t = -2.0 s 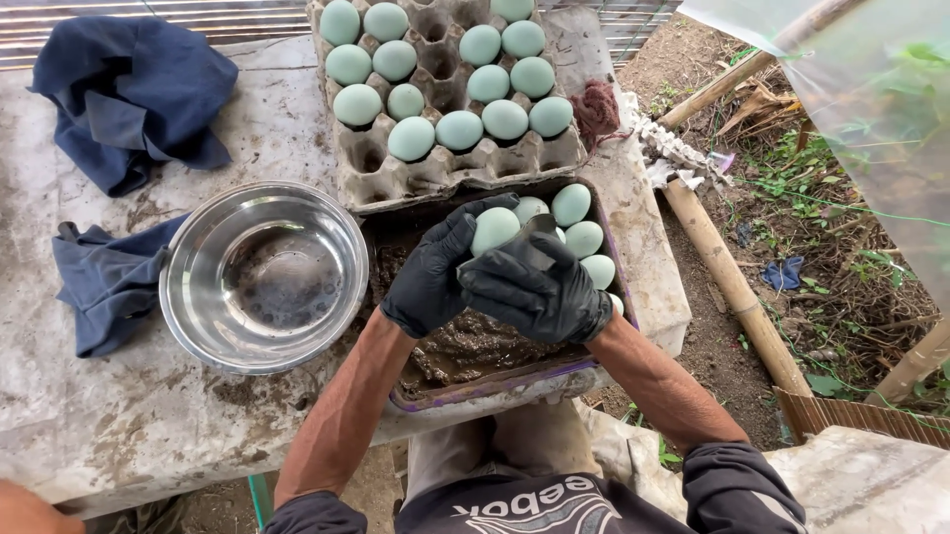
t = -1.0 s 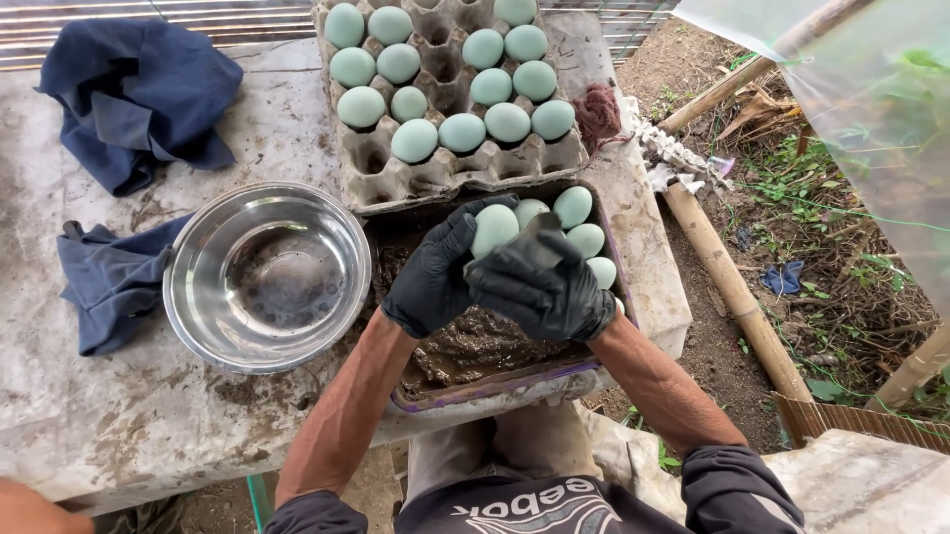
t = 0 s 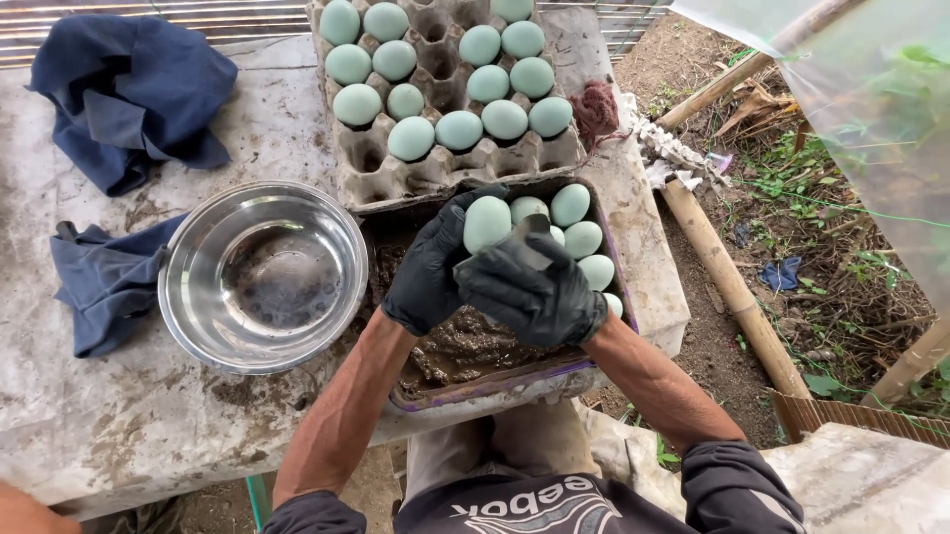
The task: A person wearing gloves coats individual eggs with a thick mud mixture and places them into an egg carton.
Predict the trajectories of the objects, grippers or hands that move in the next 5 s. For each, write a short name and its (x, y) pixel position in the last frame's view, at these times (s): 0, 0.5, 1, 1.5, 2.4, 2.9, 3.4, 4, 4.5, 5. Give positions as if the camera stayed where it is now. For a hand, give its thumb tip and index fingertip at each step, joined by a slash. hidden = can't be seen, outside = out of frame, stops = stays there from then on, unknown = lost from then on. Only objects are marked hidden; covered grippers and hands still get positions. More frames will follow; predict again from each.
pale blue-green egg: (487, 224) (491, 224) (489, 235) (487, 225) (478, 222) (478, 227) (481, 233) (491, 247) (476, 229) (476, 224)
small dark gray sandpaper piece: (528, 239) (536, 221) (556, 194) (529, 221) (526, 226) (537, 224) (540, 206) (543, 208) (524, 191) (540, 195)
left hand: (459, 209)/(491, 189) (477, 219)/(503, 187) (472, 220)/(505, 192) (465, 218)/(494, 192) (448, 211)/(483, 183) (455, 215)/(487, 182) (477, 236)/(492, 197) (501, 265)/(507, 213) (460, 222)/(486, 187) (459, 218)/(479, 180)
right hand: (547, 231)/(525, 266) (551, 206)/(539, 250) (513, 225)/(538, 200) (543, 224)/(551, 251) (501, 289)/(467, 271) (524, 258)/(491, 240) (519, 283)/(483, 245) (521, 284)/(479, 251) (514, 284)/(464, 258) (520, 283)/(485, 237)

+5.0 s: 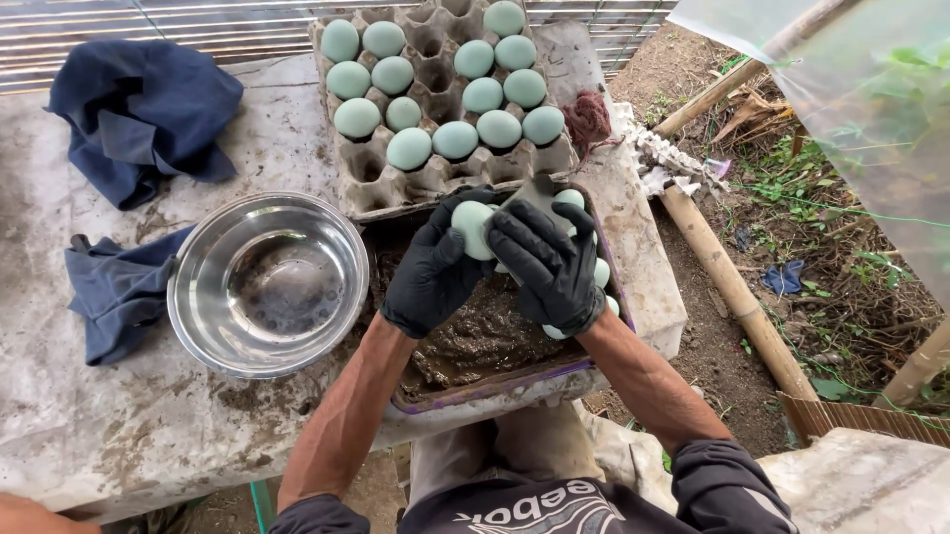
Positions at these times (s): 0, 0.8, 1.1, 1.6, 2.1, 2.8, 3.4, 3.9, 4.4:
small dark gray sandpaper piece: (534, 200) (523, 214) (526, 231) (529, 216) (511, 205) (526, 217) (535, 219) (550, 218) (531, 223)
left hand: (456, 224)/(475, 187) (474, 232)/(495, 190) (462, 221)/(487, 188) (464, 222)/(486, 198) (464, 216)/(484, 183) (447, 211)/(477, 190) (448, 213)/(478, 188) (462, 218)/(484, 192) (465, 222)/(479, 197)
right hand: (517, 286)/(482, 242) (495, 265)/(474, 257) (493, 284)/(468, 273) (492, 284)/(473, 253) (514, 281)/(479, 239) (494, 284)/(470, 267) (507, 271)/(510, 292) (505, 273)/(482, 262) (502, 278)/(471, 250)

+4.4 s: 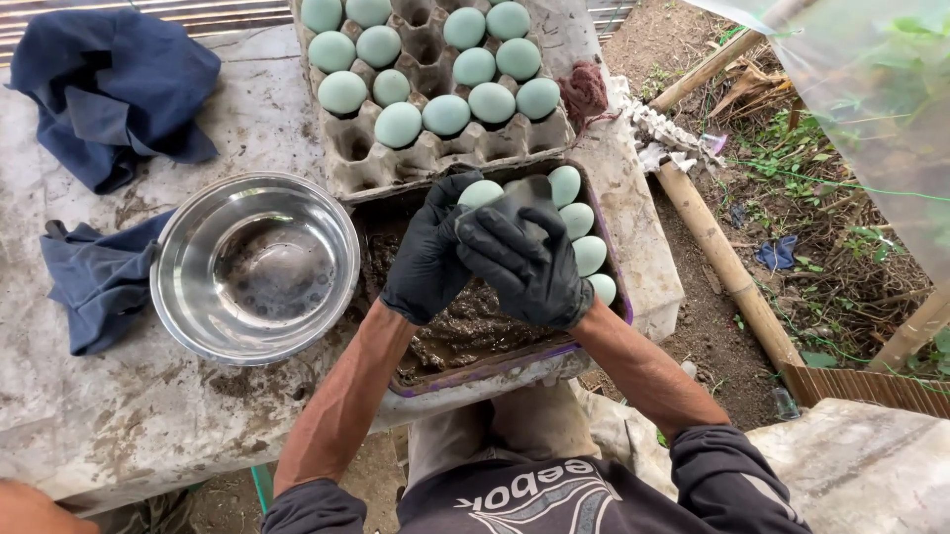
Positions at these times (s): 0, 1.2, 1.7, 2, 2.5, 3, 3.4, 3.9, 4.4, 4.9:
pale blue-green egg: (479, 200) (473, 202) (488, 235) (483, 228) (491, 221) (515, 258) (513, 279) (518, 272) stops
small dark gray sandpaper piece: (527, 200) (518, 216) (536, 177) (552, 206) (654, 182) (631, 197) (618, 198) (615, 195) (602, 193) (598, 193)
left hand: (458, 201)/(473, 174) (455, 203)/(483, 174) (462, 230)/(492, 188) (462, 228)/(488, 190) (486, 230)/(485, 176) (535, 275)/(520, 231) (524, 283)/(518, 249) (534, 277)/(536, 248) stops
right hand: (498, 258)/(466, 230) (479, 277)/(447, 266) (553, 230)/(536, 191) (520, 294)/(483, 277) (597, 256)/(599, 215) (638, 256)/(627, 204) (639, 233)/(617, 202) (643, 224)/(615, 200) (627, 219)/(603, 197) (621, 219)/(601, 198)

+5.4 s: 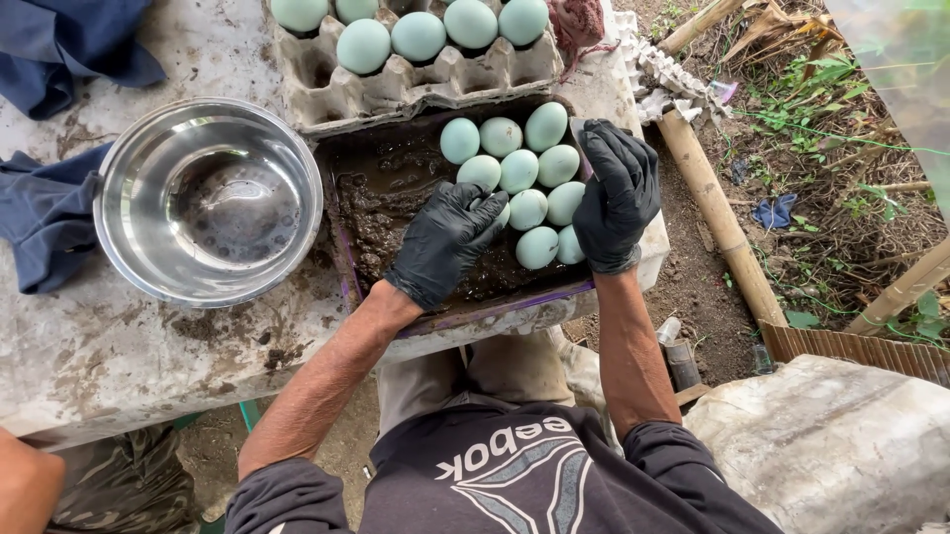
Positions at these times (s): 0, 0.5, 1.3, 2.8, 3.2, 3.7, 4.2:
small dark gray sandpaper piece: (580, 132) (589, 134) (594, 153) stops
left hand: (505, 221)/(511, 190) (485, 198)/(497, 158) (372, 234)/(357, 115) (404, 77)/(410, 61) outside outside outside
right hand: (604, 162)/(585, 135) (609, 160)/(590, 132) (608, 160)/(615, 161) (588, 136)/(601, 144) (586, 141)/(595, 149) (581, 138)/(593, 148) (581, 133)/(592, 142)

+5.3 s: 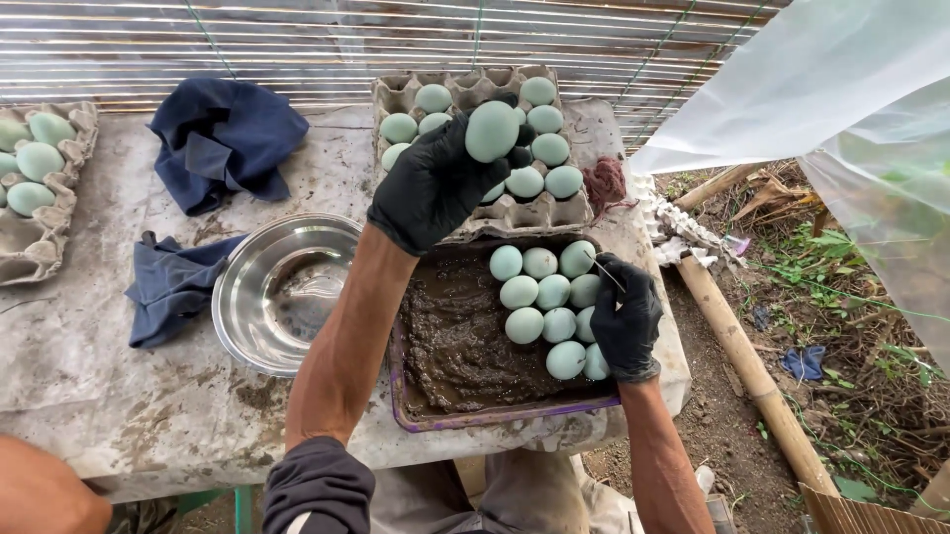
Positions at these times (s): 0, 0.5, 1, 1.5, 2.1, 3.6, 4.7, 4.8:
pale blue-green egg: (491, 131) (480, 177) (476, 165) (495, 172) (475, 209) (479, 225) (489, 236) (488, 236)
small dark gray sandpaper piece: (606, 273) (612, 260) (533, 190) (542, 165) (534, 201) (534, 208) stops
left hand: (474, 123)/(493, 112) (469, 158)/(494, 152) (475, 144)/(494, 132) (492, 158)/(507, 148) (470, 191)/(487, 181) (475, 215)/(490, 197) (490, 227)/(505, 200) (489, 228)/(506, 203)
right hand: (609, 275)/(608, 265) (627, 252)/(623, 243) (527, 190)/(529, 167) (511, 240)/(499, 191) (498, 263)/(484, 222) (504, 281)/(484, 234) (501, 274)/(492, 240) (501, 271)/(492, 240)

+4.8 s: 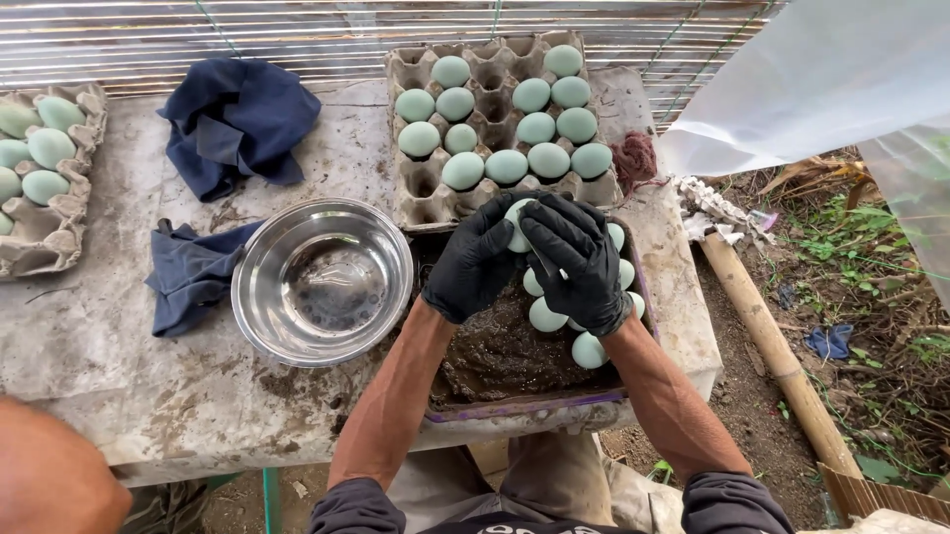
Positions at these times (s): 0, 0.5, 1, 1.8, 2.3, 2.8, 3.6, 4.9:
small dark gray sandpaper piece: (564, 196) (572, 195) (573, 196) (559, 214) (578, 195) (573, 203) (574, 209) (561, 215)
left hand: (516, 213)/(533, 185) (513, 208)/(528, 186) (509, 204)/(523, 179) (507, 204)/(522, 183) (512, 205)/(524, 186) (507, 208)/(521, 188) (511, 215)/(524, 186) (500, 202)/(513, 177)
right hand: (527, 258)/(519, 225) (531, 259)/(518, 216) (533, 259)/(521, 223) (522, 276)/(500, 242) (534, 267)/(516, 231) (527, 275)/(511, 236) (526, 278)/(513, 236) (569, 238)/(544, 214)

